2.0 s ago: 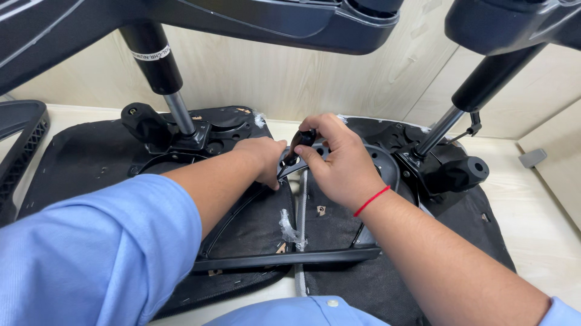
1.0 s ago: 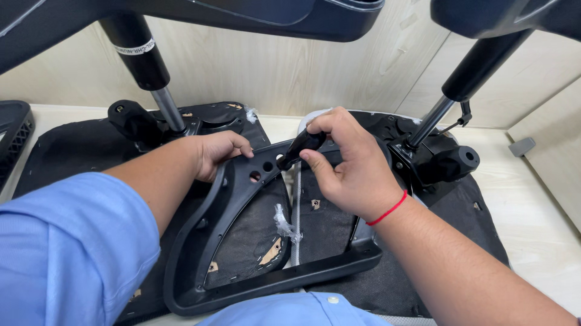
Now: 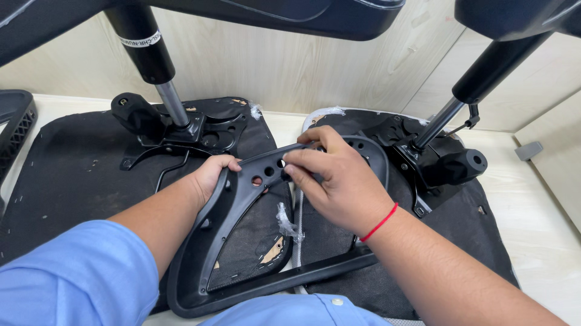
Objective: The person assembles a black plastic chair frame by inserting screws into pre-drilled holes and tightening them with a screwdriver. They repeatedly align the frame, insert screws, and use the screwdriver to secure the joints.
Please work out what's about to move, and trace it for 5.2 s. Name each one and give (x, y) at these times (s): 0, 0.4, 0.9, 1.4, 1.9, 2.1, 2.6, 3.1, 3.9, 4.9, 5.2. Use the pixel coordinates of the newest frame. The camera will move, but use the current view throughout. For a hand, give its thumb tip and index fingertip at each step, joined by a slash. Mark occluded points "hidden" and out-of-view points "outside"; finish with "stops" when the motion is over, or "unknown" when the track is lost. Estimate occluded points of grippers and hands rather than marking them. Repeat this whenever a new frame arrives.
black-handled screwdriver: (292, 170) (292, 164) (285, 175) (285, 172) (284, 173) (282, 166) (287, 165) (292, 169) (322, 162) (350, 161) (327, 193)
left hand: (236, 167)/(262, 172) (237, 167)/(262, 172) (236, 167)/(260, 172) (237, 168)/(262, 172) (238, 167)/(261, 173) (238, 167)/(261, 172) (237, 168)/(263, 173) (238, 167)/(264, 171) (238, 168)/(260, 173) (279, 169)/(283, 163) (262, 160)/(267, 155)
right hand: (291, 173)/(286, 157) (282, 169)/(304, 154) (289, 166)/(309, 168) (277, 166)/(290, 155) (293, 160)/(310, 157) (276, 173)/(279, 142) (285, 173)/(286, 144) (294, 177)/(295, 152) (342, 145)/(345, 151) (381, 145)/(377, 151) (350, 196)/(351, 194)

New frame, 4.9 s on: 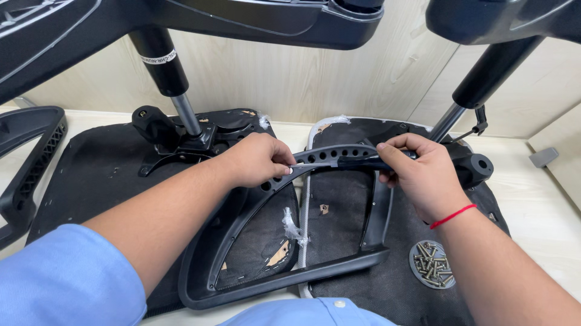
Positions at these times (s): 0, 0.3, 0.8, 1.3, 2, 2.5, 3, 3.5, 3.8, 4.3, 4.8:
black plastic armrest frame with a row of holes: (276, 186) (277, 186) (313, 160) (275, 179) (314, 165) (307, 167) (300, 170) (309, 164) (313, 163) (291, 174) (284, 176)
black-handled screwdriver: (349, 163) (330, 195) (317, 227) (330, 228) (330, 228) (330, 228) (330, 228) (321, 226) (324, 227) (358, 192) (363, 167)
left hand: (285, 174)/(289, 168) (269, 166)/(275, 161) (306, 195)/(322, 184) (336, 203)/(346, 178) (302, 201)/(310, 164) (288, 206)/(295, 166) (284, 205)/(291, 164) (300, 193)/(299, 157) (301, 184)/(304, 160) (282, 199)/(279, 166) (278, 188)/(278, 186)
right hand: (381, 148)/(377, 154) (354, 199)/(356, 197) (332, 231)/(327, 214) (336, 198)/(336, 208) (432, 209)/(438, 218) (444, 246)/(458, 253) (375, 222)/(374, 199) (351, 239)/(344, 217) (347, 245)/(347, 227) (381, 184)/(377, 177) (387, 165)/(392, 156)

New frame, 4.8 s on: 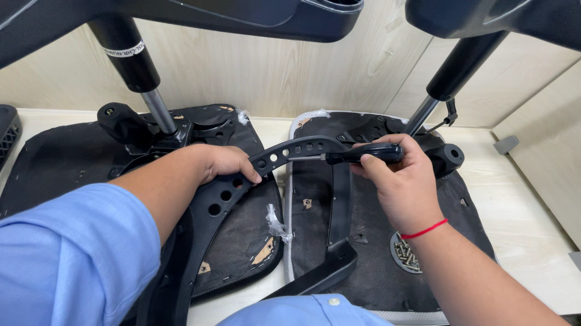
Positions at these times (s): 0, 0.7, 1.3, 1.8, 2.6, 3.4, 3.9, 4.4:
black-handled screwdriver: (343, 157) (319, 156) (296, 157) (274, 152) (271, 150) (287, 147) (288, 147) (294, 138)
left hand: (259, 181)/(259, 179) (264, 163)/(259, 179) (265, 147)/(262, 179) (264, 148)/(270, 176) (268, 152)/(266, 179) stops
right hand: (367, 155)/(371, 145) (322, 165)/(331, 149) (284, 173)/(315, 166) (284, 175)/(268, 150) (272, 181)/(277, 162) (295, 165)/(297, 146) (294, 171)/(295, 149) (296, 160)/(301, 137)

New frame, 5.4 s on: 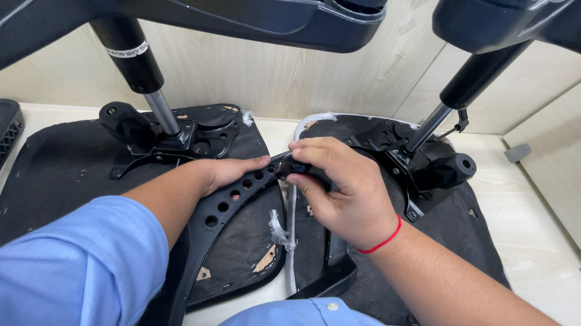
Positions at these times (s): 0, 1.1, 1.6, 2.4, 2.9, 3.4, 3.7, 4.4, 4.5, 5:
black plastic armrest frame with a row of holes: (260, 180) (260, 178) (260, 180) (261, 179) (260, 179) (264, 178) (265, 175) (272, 172) stops
left hand: (271, 158)/(266, 185) (271, 156)/(265, 184) (271, 158)/(265, 185) (272, 157)/(264, 186) (272, 157)/(264, 186) (269, 175)/(244, 178) (262, 195)/(251, 169) (269, 187)/(261, 165) stops
right hand: (290, 180)/(294, 158) (303, 176)/(302, 153) (303, 177)/(302, 155) (305, 160)/(301, 140) (296, 175)/(307, 152) (310, 169)/(310, 150) (306, 175)/(307, 156) (295, 169)/(295, 144) (291, 168)/(295, 144) (297, 164)/(297, 134)

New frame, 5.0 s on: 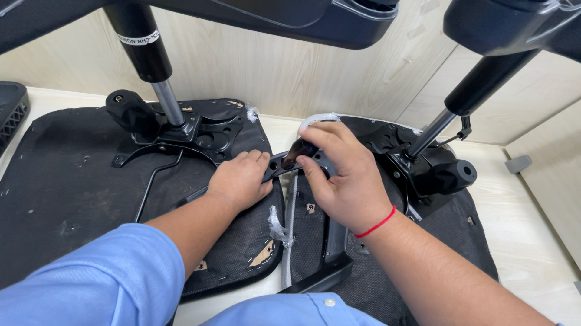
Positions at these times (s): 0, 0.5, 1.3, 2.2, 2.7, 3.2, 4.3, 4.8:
black plastic armrest frame with a row of holes: (273, 170) (273, 169) (273, 169) (282, 163) (287, 162) (259, 171) (260, 171) (291, 162)
black-handled screwdriver: (294, 155) (296, 151) (295, 156) (330, 178) (339, 194) (367, 223) (362, 224) (362, 224)
left hand: (270, 184)/(262, 162) (269, 184)/(261, 164) (268, 185)/(261, 164) (271, 180)/(268, 177) (275, 179)/(268, 170) (313, 179)/(310, 178) (324, 187)/(327, 164) (275, 186)/(281, 153)
right hand: (300, 162)/(301, 132) (301, 158)/(309, 133) (300, 165)/(303, 140) (339, 173)/(351, 154) (362, 174)/(383, 167) (359, 201)/(375, 186) (407, 210)/(406, 216) (422, 250)/(424, 256)

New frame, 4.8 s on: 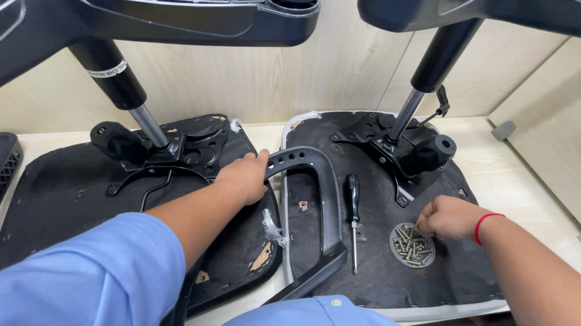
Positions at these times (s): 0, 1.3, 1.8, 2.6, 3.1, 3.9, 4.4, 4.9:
black plastic armrest frame with a row of holes: (274, 163) (260, 160) (241, 171) (221, 190) stops
black-handled screwdriver: (353, 214) (353, 181) (329, 171) (320, 156) (296, 160) (270, 165) (261, 160) (262, 163)
left hand: (262, 189)/(264, 155) (258, 184)/(253, 150) (284, 149)/(272, 161) (266, 158)/(259, 177) (254, 164)/(248, 184) (260, 163)/(255, 185) (258, 161)/(256, 182) (260, 159)/(252, 187)
right hand: (416, 229)/(421, 235) (346, 172)/(358, 137) (328, 159)/(356, 115) (331, 144)/(364, 124) (297, 163)/(320, 132) (270, 175)/(274, 148) (239, 162)/(243, 141) (261, 149)/(263, 144)

